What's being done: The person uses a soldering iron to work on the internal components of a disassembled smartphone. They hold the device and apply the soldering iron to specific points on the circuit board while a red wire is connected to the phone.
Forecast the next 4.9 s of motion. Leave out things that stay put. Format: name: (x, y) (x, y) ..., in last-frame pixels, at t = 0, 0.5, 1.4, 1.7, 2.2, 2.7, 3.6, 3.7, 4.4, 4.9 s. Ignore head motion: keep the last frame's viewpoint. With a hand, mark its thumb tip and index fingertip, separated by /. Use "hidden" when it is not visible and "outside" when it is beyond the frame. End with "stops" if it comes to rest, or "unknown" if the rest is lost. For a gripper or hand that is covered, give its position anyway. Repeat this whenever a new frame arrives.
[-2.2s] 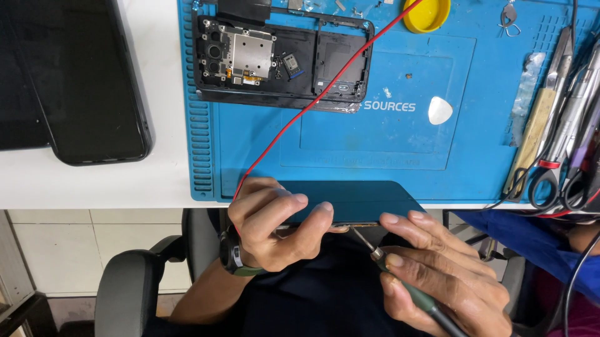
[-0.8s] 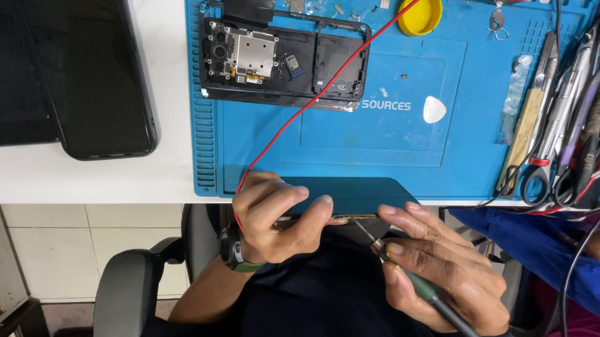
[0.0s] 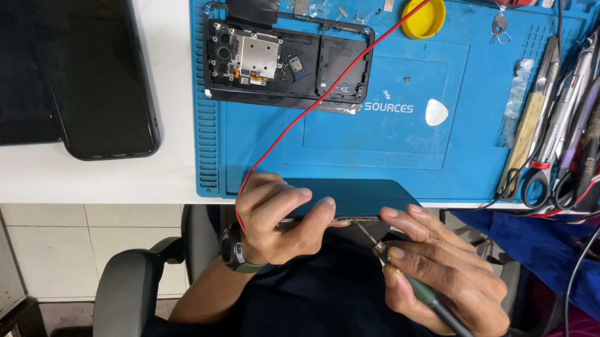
left hand: (333, 212)/(334, 205) (314, 201)/(333, 205) (338, 210)/(333, 205) (346, 217)/(334, 204) (344, 215)/(335, 202) (344, 215)/(334, 203) (346, 217)/(335, 203) (346, 215)/(336, 204) stops

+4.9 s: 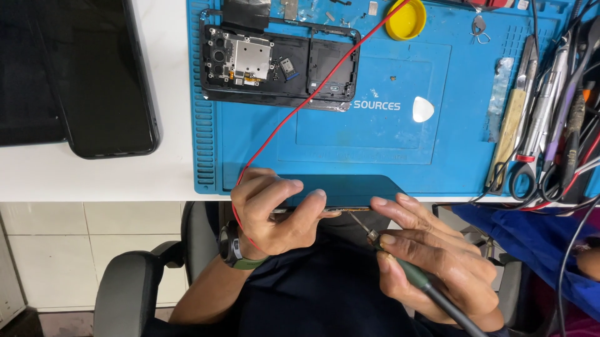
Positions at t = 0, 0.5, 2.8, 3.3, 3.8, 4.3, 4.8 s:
disassembled smartphone (screen and board): (339, 205) (338, 205) (352, 202) (348, 213) (336, 210) (346, 205) (357, 215)
red multimeter probe: hidden hidden (296, 278) (294, 294) (273, 282) (274, 278) (283, 305)
black and purple toothbrush: (554, 137) (554, 137) (554, 137) (482, 170) (399, 208) (485, 205) (483, 147)
left hand: (334, 204)/(324, 197) (334, 206)/(324, 195) (329, 203)/(323, 187) (320, 226)/(323, 191) (316, 207)/(319, 191) (317, 205)/(322, 191) (325, 209)/(331, 196)
right hand: (378, 255)/(387, 243) (376, 255)/(385, 243) outside outside (397, 232)/(419, 235) (474, 216)/(482, 212) outside

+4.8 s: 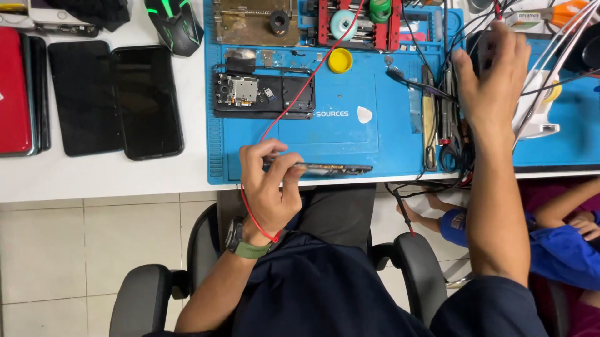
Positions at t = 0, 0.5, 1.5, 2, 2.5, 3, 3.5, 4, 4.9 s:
disassembled smartphone (screen and board): (319, 168) (316, 168) (314, 168) (315, 168) (314, 164) (305, 160) (308, 158) (315, 164) (315, 150)
red multimeter probe: (276, 239) (276, 238) (278, 236) (276, 239) (272, 240) (247, 299) (271, 257) (316, 200) (306, 184)
black multimeter probe with red tip: (404, 212) (404, 212) (513, 276) (524, 279) (357, 149) (351, 144) (360, 140) (368, 133) (385, 123)
left hand: (296, 162)/(302, 161) (298, 165)/(303, 160) (297, 172)/(298, 162) (299, 170)/(301, 160) (304, 166)/(304, 155) (291, 237)/(302, 244) (275, 259)/(276, 257) (334, 187)/(332, 186) (333, 166)/(323, 170)
right hand: (455, 51)/(483, 31) (426, 27)/(428, 28) (565, 251)/(564, 255) (554, 260)/(517, 280) (339, 148)/(338, 140) (336, 144)/(330, 144) (360, 138)/(339, 135) (370, 131)/(349, 116) (381, 119)/(375, 94)

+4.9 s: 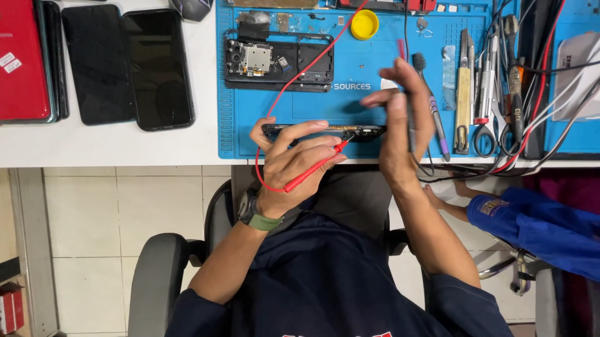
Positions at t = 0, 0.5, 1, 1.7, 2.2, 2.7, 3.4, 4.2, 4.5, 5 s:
disassembled smartphone (screen and board): (326, 131) (327, 131) (330, 132) (322, 133) (323, 141) stops
red multimeter probe: (315, 168) (317, 167) (322, 169) (324, 173) (325, 183) stops
black multimeter probe with red tip: (409, 103) (523, 122) (514, 128) (427, 134) (442, 128) stops
left hand: (346, 149)/(334, 154) (345, 146)/(338, 155) (346, 146)/(343, 155) (343, 149)/(344, 156) (349, 157)/(342, 164) (351, 157)/(340, 167) (352, 158)/(340, 165) (352, 155)/(341, 163) (344, 162)/(346, 161) (342, 162)/(346, 160)
right hand: (402, 98)/(398, 69) (504, 90)/(520, 77) (484, 98)/(496, 99) (371, 127)/(362, 124) (388, 133)/(378, 127) (394, 130)/(384, 130) (389, 130)/(383, 130) (391, 128)/(383, 128) (392, 129)/(377, 129) (391, 129)/(376, 128)

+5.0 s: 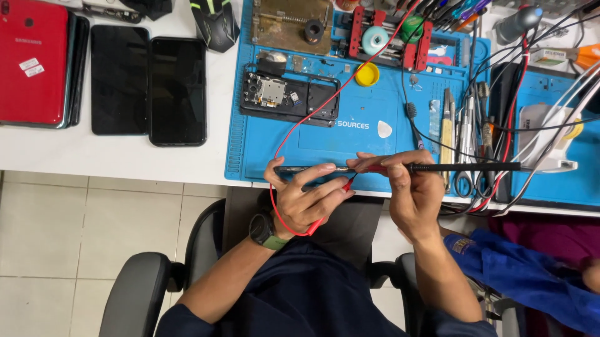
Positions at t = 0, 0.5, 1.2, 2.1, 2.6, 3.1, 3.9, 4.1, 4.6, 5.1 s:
black multimeter probe with red tip: (439, 168) (438, 168) (460, 155) (460, 191) (439, 202) (430, 207) (429, 207) (428, 206) (430, 207) (432, 211)
right hand: (396, 167)/(381, 165) (395, 167)/(382, 166) (425, 160)/(430, 149) (394, 157)/(396, 152) (366, 178)/(363, 173) (361, 187)/(359, 180) stops

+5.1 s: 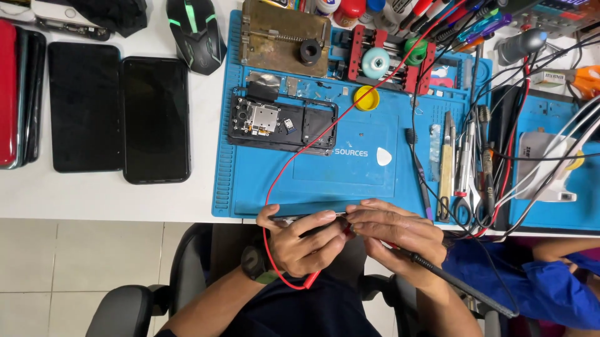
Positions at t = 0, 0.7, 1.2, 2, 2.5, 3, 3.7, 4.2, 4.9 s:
disassembled smartphone (screen and board): (328, 214) (327, 213) (328, 213) (330, 216) (328, 214) (331, 215) (340, 219) (347, 199) (188, 222)
red multimeter probe: (324, 260) (325, 258) (326, 259) (326, 261) (325, 259) (326, 259) (359, 284) outside hidden
black multimeter probe with red tip: (439, 271) (437, 268) (437, 269) (442, 274) (439, 273) outside outside hidden hidden
left hand: (334, 243)/(340, 243) (336, 248)/(344, 240) (337, 246)/(345, 240) (340, 244)/(344, 239) (337, 247)/(343, 240) (340, 269)/(347, 244) (356, 255)/(349, 232) (333, 193)/(348, 184) (137, 273)/(108, 244)
right hand: (360, 239)/(355, 230) (359, 229)/(354, 228) (358, 230)/(353, 229) (358, 230)/(352, 228) (356, 230)/(351, 230) (326, 304)/(317, 273) (350, 316)/(354, 287) (596, 268)/(593, 276) (379, 174)/(372, 146)

